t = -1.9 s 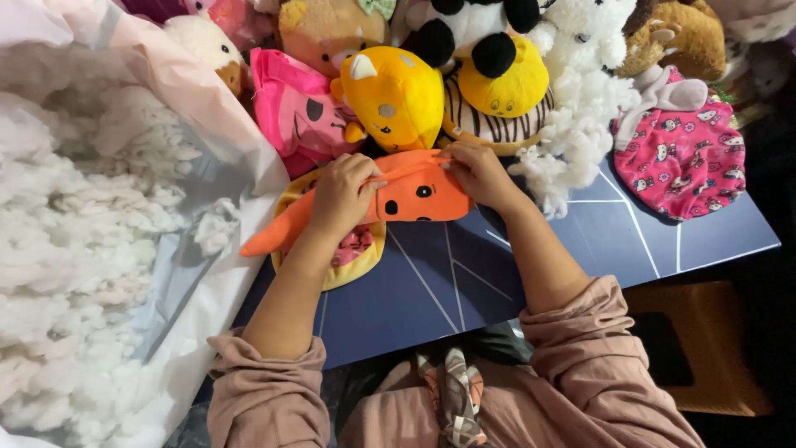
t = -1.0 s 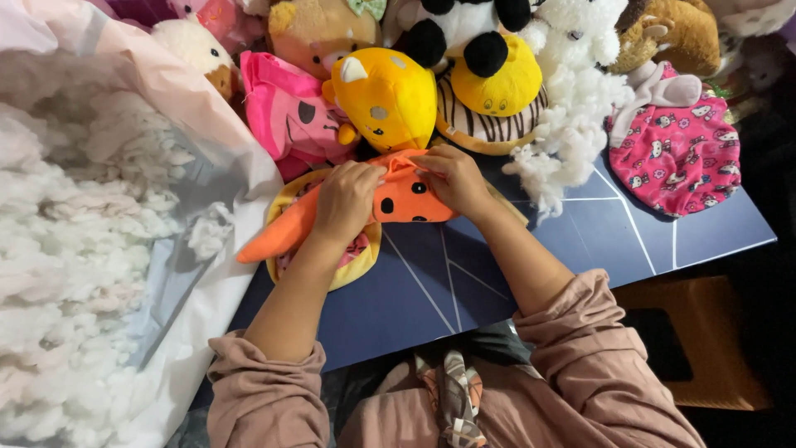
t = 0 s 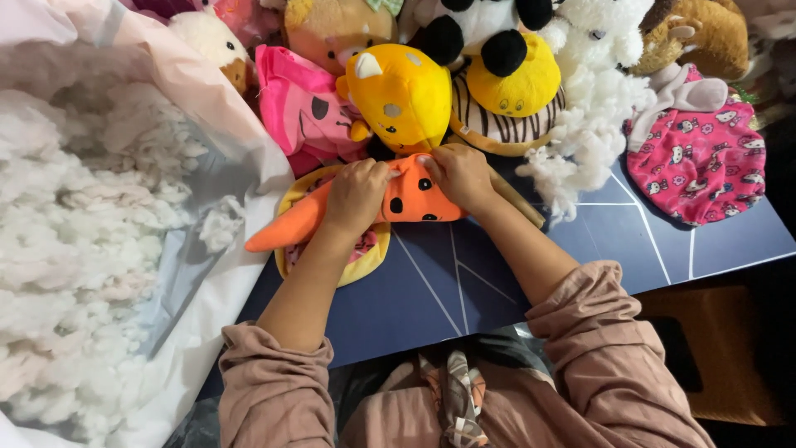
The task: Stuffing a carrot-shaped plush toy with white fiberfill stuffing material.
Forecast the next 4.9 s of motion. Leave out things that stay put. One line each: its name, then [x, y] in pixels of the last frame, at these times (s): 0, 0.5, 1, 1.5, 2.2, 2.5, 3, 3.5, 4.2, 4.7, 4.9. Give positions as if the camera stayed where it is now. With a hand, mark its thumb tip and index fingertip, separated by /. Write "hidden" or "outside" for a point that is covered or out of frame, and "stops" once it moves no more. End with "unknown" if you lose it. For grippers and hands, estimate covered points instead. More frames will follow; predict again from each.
left hand: [391, 178]/[378, 182] [398, 195]/[382, 191] [395, 190]/[390, 171] [393, 185]/[393, 172] [403, 195]/[397, 186] [399, 187]/[392, 183] [384, 182]/[414, 182] [391, 187]/[410, 187] [399, 188]/[382, 186] [396, 185]/[385, 175] [396, 187]/[385, 170]
right hand: [418, 157]/[438, 173] [430, 191]/[443, 174] [430, 187]/[425, 159] [420, 204]/[424, 176] [392, 225]/[434, 197] [410, 216]/[430, 184] [419, 216]/[433, 180] [420, 204]/[452, 185] [424, 194]/[438, 171] [427, 188]/[442, 166] [434, 184]/[443, 155]

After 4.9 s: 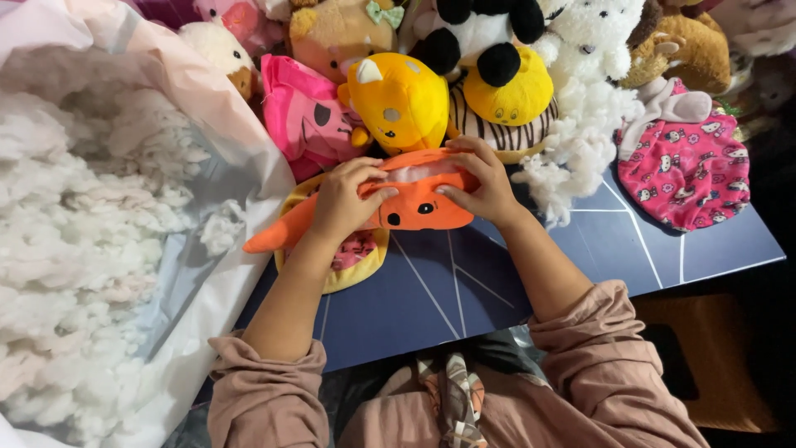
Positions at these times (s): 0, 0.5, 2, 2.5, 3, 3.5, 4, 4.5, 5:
orange carrot plush toy: [386, 200] [383, 201] [382, 207] [382, 213] [381, 198] [392, 226] [383, 229] [385, 208] [384, 208]
left hand: [396, 190]/[385, 174] [395, 217]/[387, 172] [387, 183]/[377, 184] [398, 173]/[377, 191] [393, 157]/[379, 176] [409, 201]/[388, 203] [403, 202]/[384, 202] [381, 225]/[347, 186] [377, 233]/[344, 190]
right hand: [433, 187]/[442, 160] [401, 223]/[396, 191] [433, 174]/[437, 157] [422, 181]/[421, 168] [414, 151]/[430, 162] [425, 202]/[424, 187] [436, 205]/[442, 207] [443, 189]/[450, 185] [444, 195]/[448, 184]

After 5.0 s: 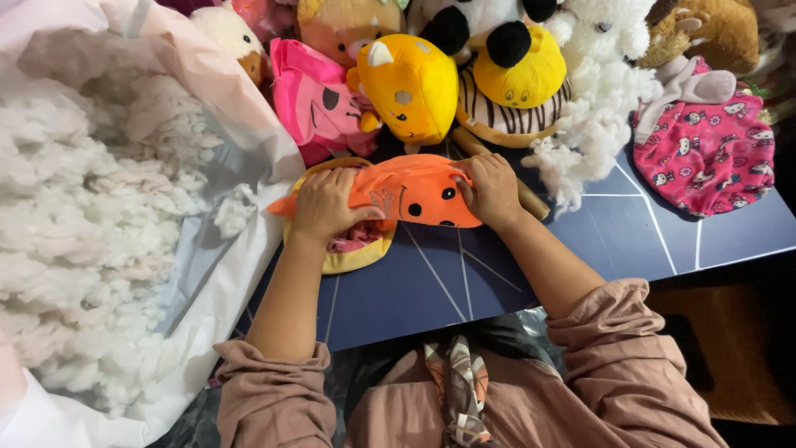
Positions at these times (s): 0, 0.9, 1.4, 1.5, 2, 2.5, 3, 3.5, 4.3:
left hand: [384, 218]/[351, 175] [378, 218]/[345, 150] [393, 216]/[386, 155] [403, 215]/[408, 164] [404, 198]/[381, 182] [404, 198]/[378, 190] [402, 190]/[388, 173] [399, 189]/[391, 172] [382, 183]/[396, 169]
right hand: [451, 179]/[456, 168] [440, 215]/[458, 146] [454, 191]/[453, 157] [453, 201]/[452, 168] [442, 191]/[473, 183] [443, 190]/[470, 172] [459, 193]/[464, 170] [449, 184]/[453, 166] [586, 148]/[590, 124]

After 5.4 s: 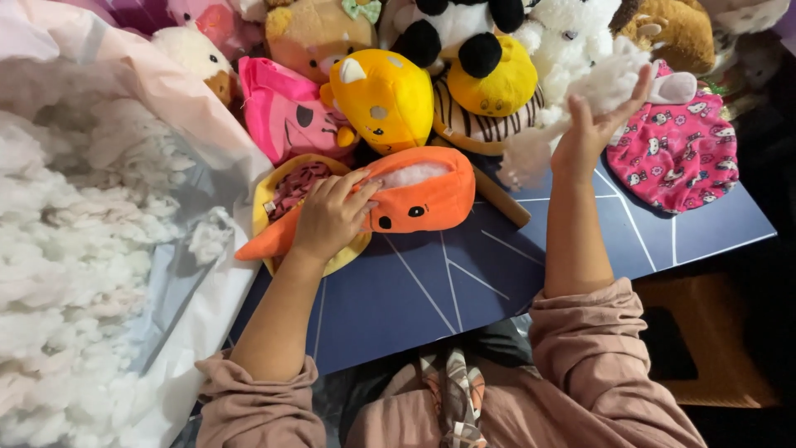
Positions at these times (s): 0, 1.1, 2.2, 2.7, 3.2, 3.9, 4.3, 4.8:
small clump of white fiberfill: [529, 156] [524, 167] [420, 146] [398, 160] [404, 165] [409, 174] [407, 172] [418, 161]
large wad of white fiberfill: [603, 85] [570, 91] [570, 107] stops
left hand: [371, 198]/[375, 181] [375, 201]/[379, 179] [415, 190]/[386, 116] [393, 169]/[383, 144] [378, 165]/[384, 147] [398, 178]/[402, 141] [409, 178]/[395, 169] [404, 165]/[397, 151]
right hand: [571, 99]/[652, 67] [539, 123]/[570, 94] [411, 173]/[437, 108] [403, 169]/[404, 126] [410, 162]/[412, 144] [406, 168]/[415, 155] [397, 189]/[399, 149] [422, 156]/[426, 134]

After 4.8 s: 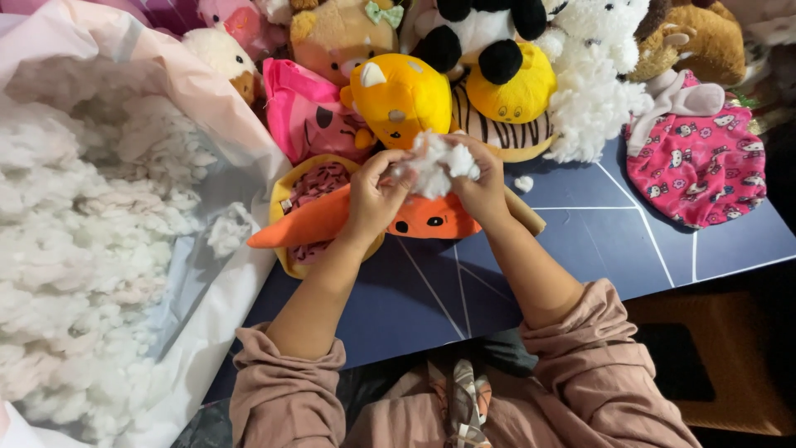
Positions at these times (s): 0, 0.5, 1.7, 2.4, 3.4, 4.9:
small clump of white fiberfill: [434, 164] [424, 167] [418, 177] [419, 180] [416, 170] [443, 171]
left hand: [419, 168]/[413, 154] [413, 170]/[401, 167] [425, 181]/[420, 145] [409, 177]/[417, 161] [403, 163]/[393, 144] [401, 178]/[423, 155]
right hand: [438, 160]/[443, 138] [443, 156]/[443, 140] [411, 200]/[434, 140] [431, 170]/[423, 153] [411, 192]/[419, 148] [419, 196]/[427, 156]

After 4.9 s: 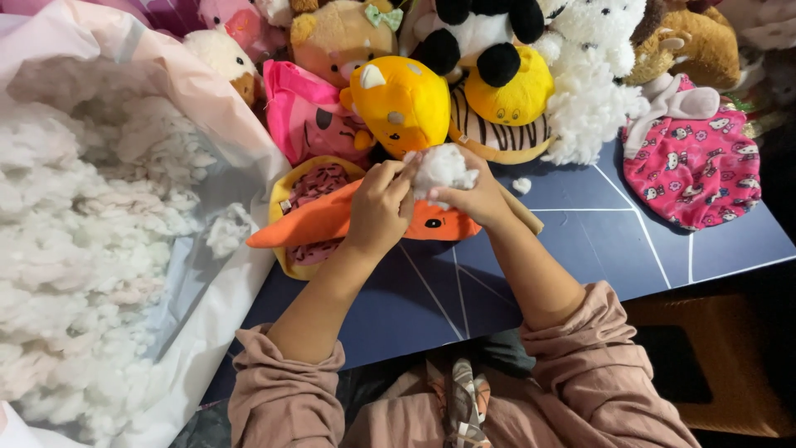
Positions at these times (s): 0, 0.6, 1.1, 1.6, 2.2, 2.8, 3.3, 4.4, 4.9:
small clump of white fiberfill: [442, 173] [449, 173] [434, 171] [431, 182] [426, 169] [409, 174] [415, 181] [401, 172] [403, 171]
left hand: [400, 180]/[421, 157] [421, 177]/[423, 167] [414, 182]/[416, 160] [421, 192]/[431, 160] [410, 180]/[408, 152] [404, 178]/[397, 157] [442, 194]/[424, 158] [426, 170]/[406, 157] [413, 166]/[391, 152]
right hand: [417, 197]/[426, 158] [427, 172]/[432, 167] [432, 189]/[435, 143] [431, 176]/[432, 149] [440, 168]/[440, 146] [432, 174]/[431, 159] [429, 181]/[433, 161] [434, 160]/[433, 151] [435, 170]/[444, 138]

